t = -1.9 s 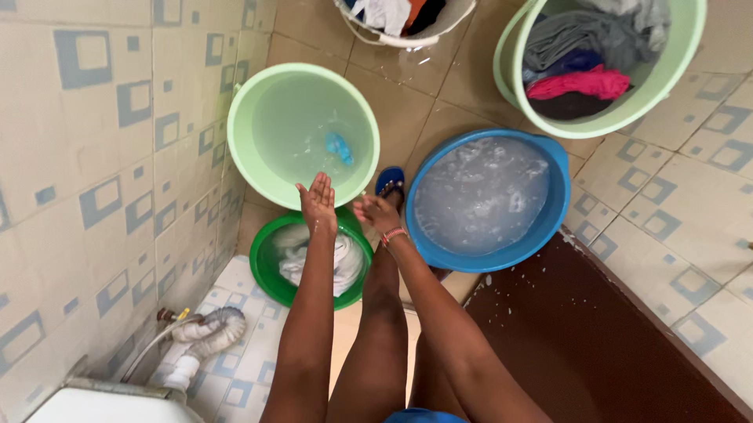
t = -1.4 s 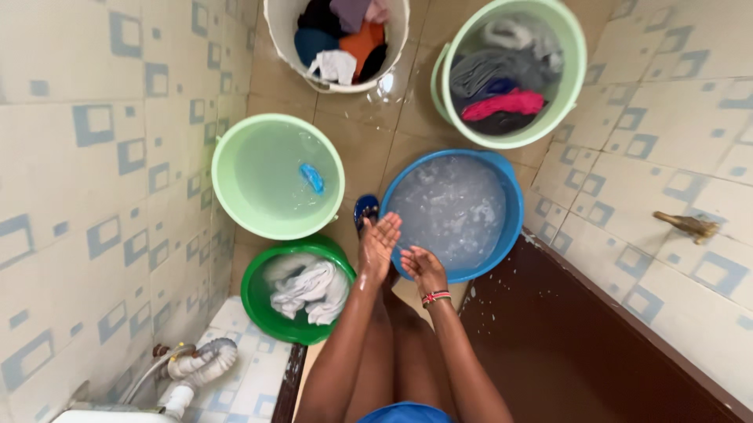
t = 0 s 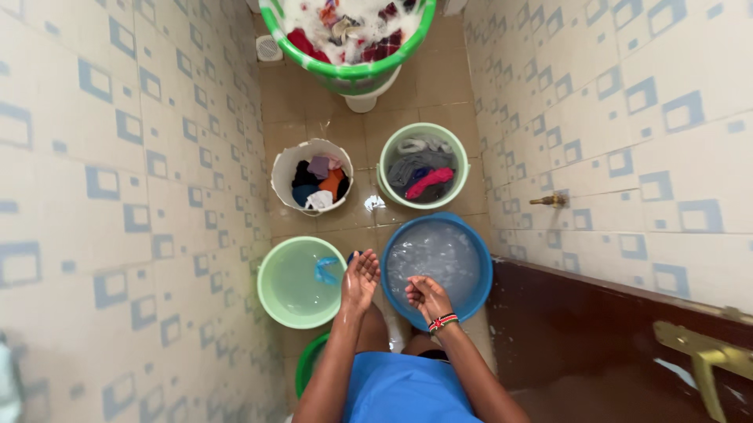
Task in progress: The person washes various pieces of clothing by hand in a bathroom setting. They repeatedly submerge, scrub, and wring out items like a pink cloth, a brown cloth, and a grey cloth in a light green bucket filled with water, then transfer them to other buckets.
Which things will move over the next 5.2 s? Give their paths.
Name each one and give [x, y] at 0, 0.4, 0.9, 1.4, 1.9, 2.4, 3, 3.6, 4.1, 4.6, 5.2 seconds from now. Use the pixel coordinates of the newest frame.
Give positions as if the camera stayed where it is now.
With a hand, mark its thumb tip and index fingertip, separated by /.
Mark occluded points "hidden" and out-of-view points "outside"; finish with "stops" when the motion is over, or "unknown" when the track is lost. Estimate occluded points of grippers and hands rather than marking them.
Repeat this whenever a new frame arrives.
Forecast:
left hand: [355, 254]/[369, 252] [332, 222]/[345, 224] [322, 217]/[334, 219] [309, 201]/[319, 200] [319, 145]/[328, 145] [311, 125]/[320, 124] [301, 101]/[307, 98] [318, 78]/[327, 79] [308, 80]/[318, 81] [308, 82]/[318, 85] [377, 124]/[382, 131]
right hand: [417, 280]/[411, 282] [379, 243]/[373, 245] [380, 240]/[374, 241] [371, 199]/[366, 201] [358, 142]/[357, 142] [338, 111]/[335, 118] [335, 98]/[329, 104] [353, 83]/[349, 88] [344, 100]/[340, 107] [348, 110]/[343, 116] [448, 140]/[452, 149]

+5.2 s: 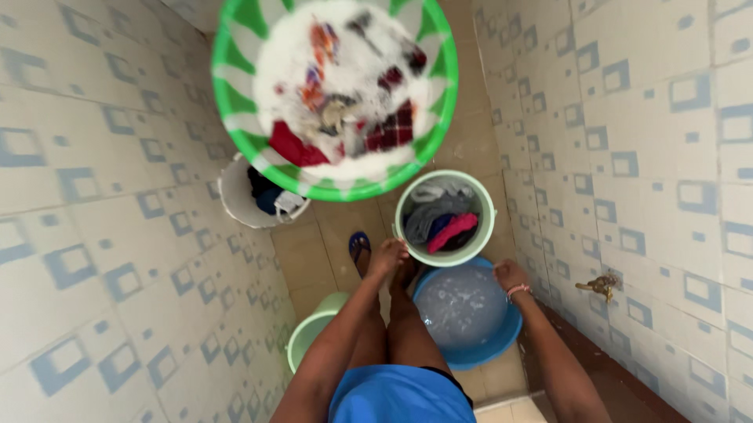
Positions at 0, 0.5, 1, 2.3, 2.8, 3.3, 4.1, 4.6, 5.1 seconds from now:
light green bucket with clothes: [445, 219] [445, 219] [445, 215] [396, 221] stops
left hand: [400, 238]/[406, 241] [398, 242]/[391, 243] [408, 239]/[404, 235] [365, 239]/[363, 246] [367, 259]/[376, 257] [371, 245]/[378, 236] [387, 365]/[388, 351] [359, 364]/[362, 351] [407, 323]/[402, 312]
right hand: [488, 255]/[492, 258] [493, 243]/[492, 243] [482, 234]/[488, 232] [382, 270]/[380, 270] [404, 269]/[397, 270] [414, 246]/[406, 252] [392, 301]/[392, 305] [376, 335]/[380, 336] [375, 265]/[381, 265]

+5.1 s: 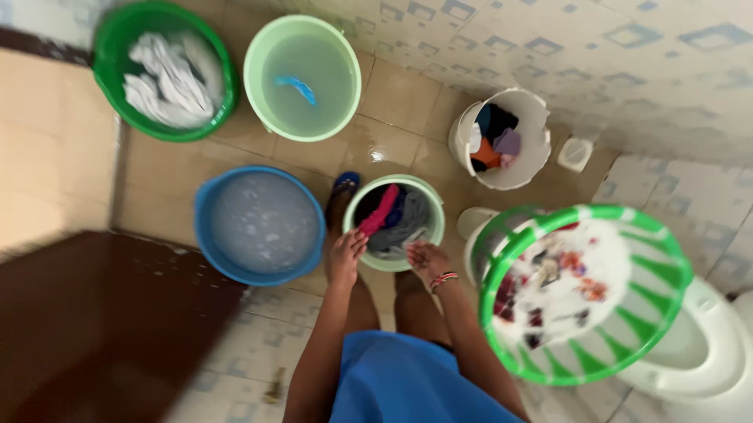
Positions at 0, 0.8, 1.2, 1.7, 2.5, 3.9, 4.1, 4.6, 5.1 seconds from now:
light green bucket with clothes: [394, 222] [394, 220] [388, 212] [377, 190] stops
pink cloth: [379, 211] [379, 211] [379, 211] [379, 211] [374, 186] [358, 221] [353, 224] [359, 226] [370, 205]
left hand: [348, 233]/[355, 228] [375, 257]/[377, 263] [355, 249]/[354, 251] [332, 204]/[328, 208] [343, 215]/[341, 212] [330, 238]/[335, 223] [328, 242]/[331, 233] [343, 246]/[347, 235] [348, 218]/[343, 208]
right hand: [423, 239]/[415, 240] [420, 235]/[421, 241] [402, 248]/[403, 247] [381, 241]/[380, 246] [365, 186]/[371, 189] [375, 232]/[378, 225] [388, 225]/[385, 220] [398, 220]/[397, 216] [412, 207]/[410, 202]

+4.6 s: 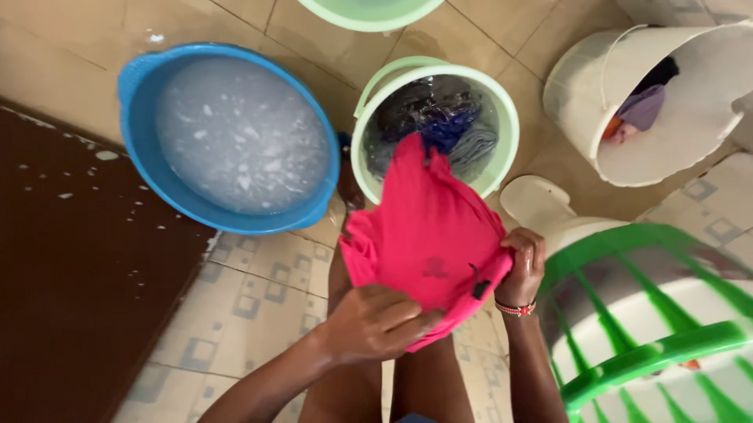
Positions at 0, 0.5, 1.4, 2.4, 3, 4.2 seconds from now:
pink cloth: [426, 241] [441, 195] [429, 178] [424, 167] [424, 198] [431, 156]
left hand: [417, 323]/[437, 314] [411, 225]/[407, 206] [399, 186]/[393, 165] [445, 200]/[428, 192] [408, 159]/[411, 175] [411, 190]/[423, 188]
right hand: [499, 247]/[504, 243] [529, 226]/[531, 218] [460, 217]/[465, 206] [434, 168]/[434, 151] [424, 181]/[429, 186] [431, 151]/[435, 144]

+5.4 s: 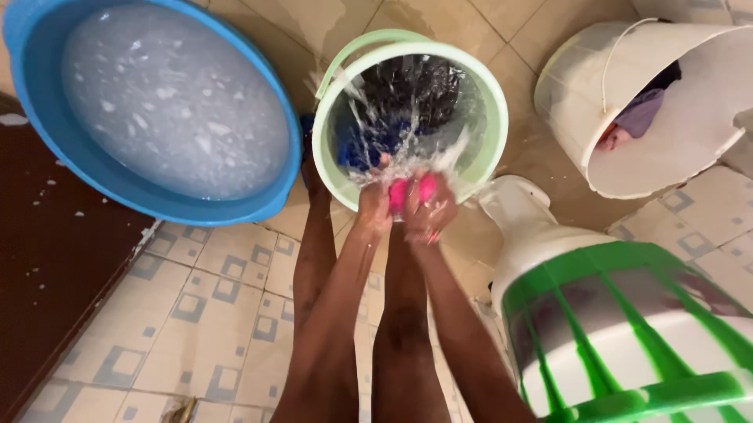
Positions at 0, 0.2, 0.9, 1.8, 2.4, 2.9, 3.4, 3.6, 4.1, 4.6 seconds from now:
pink cloth: [411, 192] [402, 167] [429, 146] [407, 238] [447, 282] [433, 276] [411, 189] [393, 165] outside hidden
left hand: [385, 172]/[393, 172] [365, 152]/[376, 165] [399, 124]/[383, 118] [413, 290]/[392, 259] [394, 270]/[455, 226] [469, 259]/[461, 245] [418, 169]/[417, 186] [403, 146]/[403, 160] outside outside
right hand: [413, 175]/[429, 169] [431, 142]/[440, 137] [424, 152]/[430, 146] [442, 176]/[413, 184] [426, 307]/[402, 287] [411, 296]/[405, 276] [420, 200]/[408, 200] [397, 186]/[407, 183] outside outside

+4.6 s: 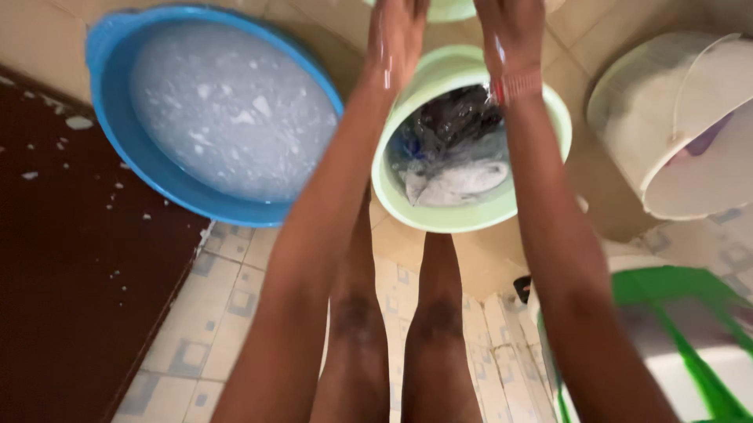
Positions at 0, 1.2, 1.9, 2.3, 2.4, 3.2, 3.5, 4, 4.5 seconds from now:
dark brown cloth: [455, 119] [466, 175] [454, 170] [458, 142] [468, 136] [442, 132] [433, 140] [444, 235] [489, 232]
left hand: outside [453, 218]/[450, 189] [434, 166]/[434, 160] [443, 177]/[441, 176] [435, 167]/[440, 174] [435, 139]/[402, 124] [429, 127]/[398, 109] [398, 198]/[439, 212] [479, 293]/[481, 274]
right hand: outside/[489, 2] [453, 169]/[475, 150] [493, 158]/[518, 148] [455, 134]/[459, 120] [462, 124]/[465, 112] [458, 169]/[466, 149] [442, 155]/[445, 151] [443, 274]/[425, 262] [498, 238]/[462, 227]

